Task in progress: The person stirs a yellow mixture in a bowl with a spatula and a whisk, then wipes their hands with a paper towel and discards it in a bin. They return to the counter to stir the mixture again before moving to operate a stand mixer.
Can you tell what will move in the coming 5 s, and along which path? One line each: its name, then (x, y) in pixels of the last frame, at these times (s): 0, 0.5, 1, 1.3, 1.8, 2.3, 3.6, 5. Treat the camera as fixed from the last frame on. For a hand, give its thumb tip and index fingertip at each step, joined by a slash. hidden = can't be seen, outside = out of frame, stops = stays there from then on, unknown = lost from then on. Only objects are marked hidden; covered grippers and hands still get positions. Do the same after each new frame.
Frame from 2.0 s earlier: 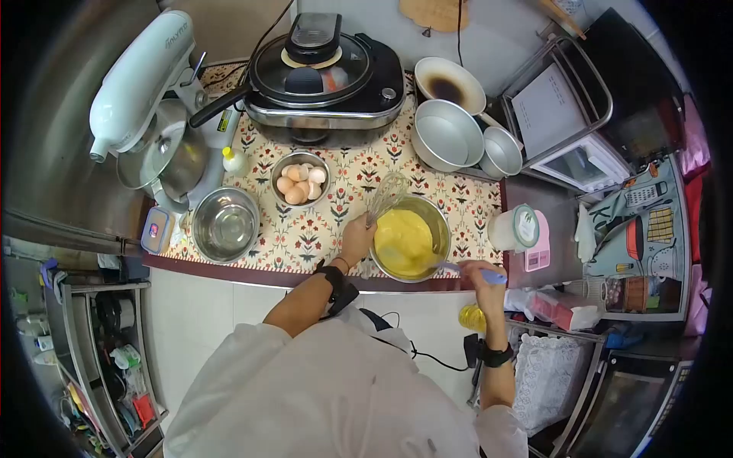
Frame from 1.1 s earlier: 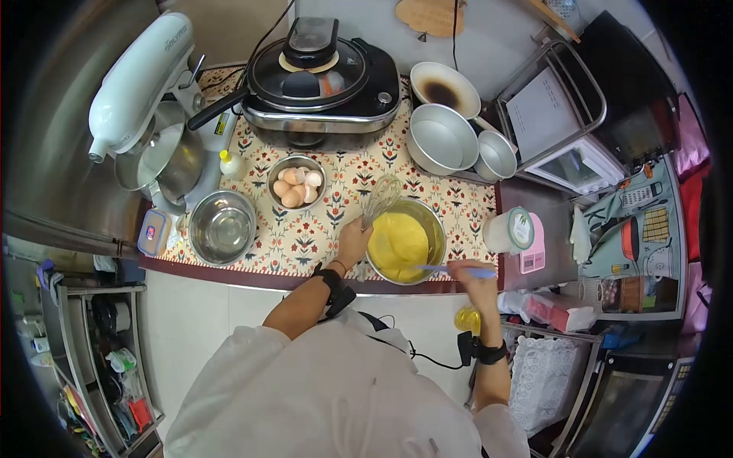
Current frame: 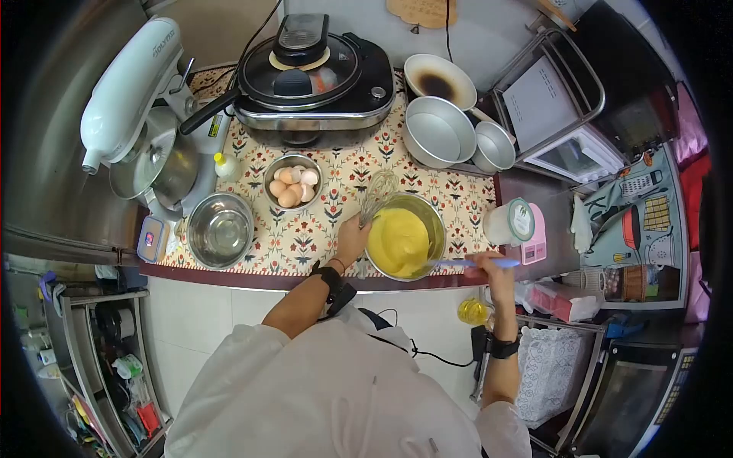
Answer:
purple-handled spatula: (460, 263) (453, 267) (430, 263) (413, 237) (430, 225) (441, 241) (422, 256) (438, 248)
wire whisk: (374, 197) (375, 198) (371, 201) (366, 195) (353, 194) (364, 194) (371, 194) (374, 200)
right hand: (479, 258)/(472, 255) (476, 263)/(468, 261) (456, 263)/(450, 262) (422, 251)/(422, 244) (446, 221)/(439, 221) (455, 235)/(449, 237) (430, 246)/(426, 261) (454, 228)/(450, 242)

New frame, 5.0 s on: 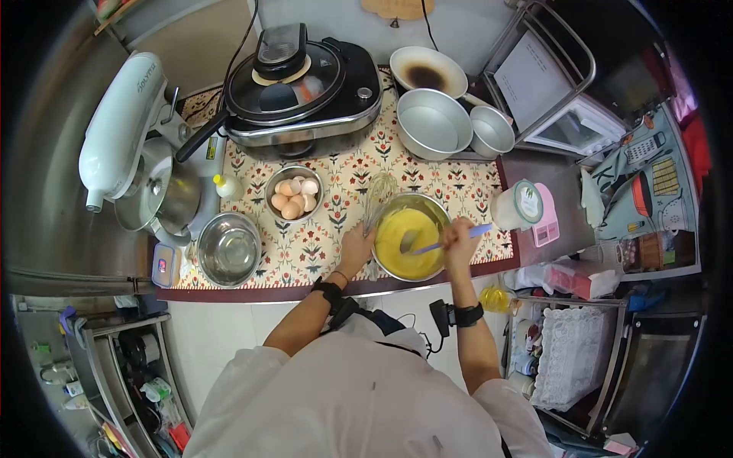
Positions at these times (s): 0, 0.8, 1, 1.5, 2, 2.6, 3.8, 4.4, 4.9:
purple-handled spatula: (442, 243) (441, 246) (437, 228) (429, 237) (422, 240) (450, 210) (466, 235) (448, 268) (440, 240)
right hand: (457, 220)/(454, 235) (447, 225)/(449, 241) (441, 216)/(438, 231) (436, 229)/(430, 237) (429, 225)/(425, 237) (447, 185)/(449, 200) (493, 234)/(483, 232) (455, 263)/(449, 265) (467, 240)/(459, 240)

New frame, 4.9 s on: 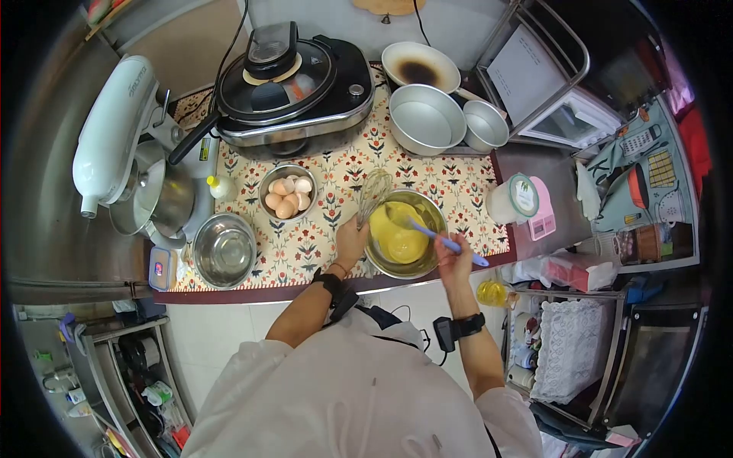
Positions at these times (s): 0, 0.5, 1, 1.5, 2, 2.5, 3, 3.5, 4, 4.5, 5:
purple-handled spatula: (435, 236) (438, 272) (449, 223) (437, 274) (445, 235) (435, 255) (433, 275) (434, 256) (433, 261) (434, 249) (434, 262)
right hand: (462, 235)/(454, 235) (438, 268)/(433, 269) (462, 216)/(452, 217) (440, 269)/(434, 271) (451, 230)/(445, 230) (436, 256)/(431, 260) (432, 270)/(431, 273) (437, 242)/(434, 260) (428, 246)/(429, 263) (443, 230)/(442, 250) (434, 244)/(435, 260)

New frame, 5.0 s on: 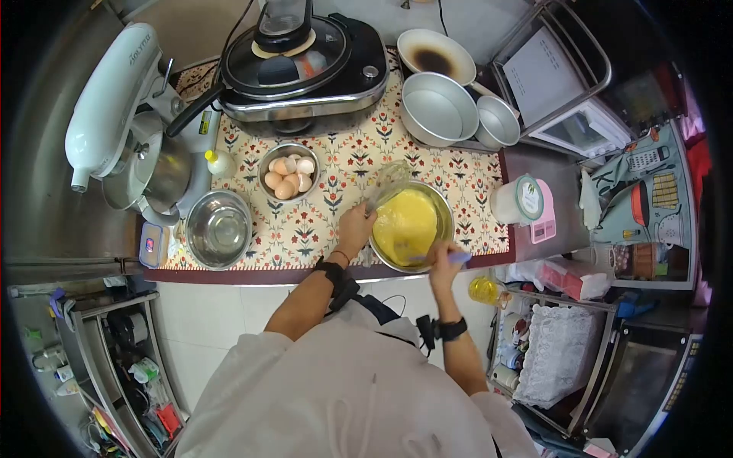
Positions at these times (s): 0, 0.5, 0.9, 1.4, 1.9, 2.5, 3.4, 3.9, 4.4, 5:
purple-handled spatula: (438, 258) (451, 239) (448, 235) (430, 253) (451, 234) (432, 247) (437, 226) (424, 244) (441, 236) (424, 245)
right hand: (438, 239)/(438, 256) (458, 217)/(458, 236) (452, 221)/(449, 240) (430, 233)/(431, 249) (459, 207)/(458, 226) (429, 224)/(431, 244) (437, 213)/(434, 230) (428, 227)/(426, 247) (446, 208)/(446, 230) (418, 231)/(419, 246)

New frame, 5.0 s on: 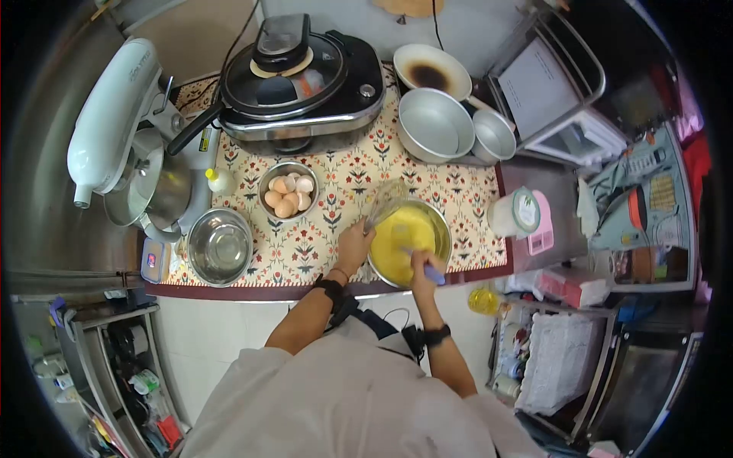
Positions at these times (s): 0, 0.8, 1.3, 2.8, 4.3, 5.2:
purple-handled spatula: (421, 262) (416, 264) (417, 271) (433, 214) (480, 267) (420, 287)
right hand: (415, 249)/(416, 263) (417, 245)/(416, 261) (416, 252)/(415, 269) (422, 205)/(427, 214) (513, 279)/(501, 274) (417, 297)/(416, 296)

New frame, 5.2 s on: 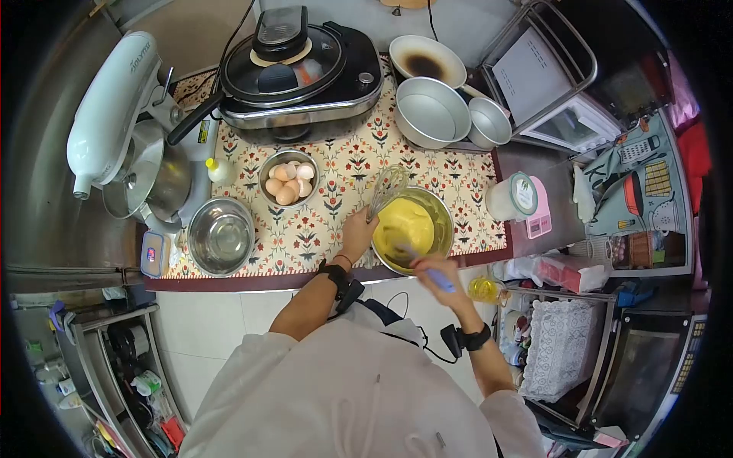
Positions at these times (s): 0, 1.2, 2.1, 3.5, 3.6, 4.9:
purple-handled spatula: (425, 267) (461, 262) (442, 279) (440, 274) (451, 251) (463, 237)
right hand: (422, 276)/(421, 275) (462, 269)/(459, 268) (446, 290)/(444, 289) (439, 279)/(436, 281) (450, 254)/(447, 256) (495, 247)/(487, 246)

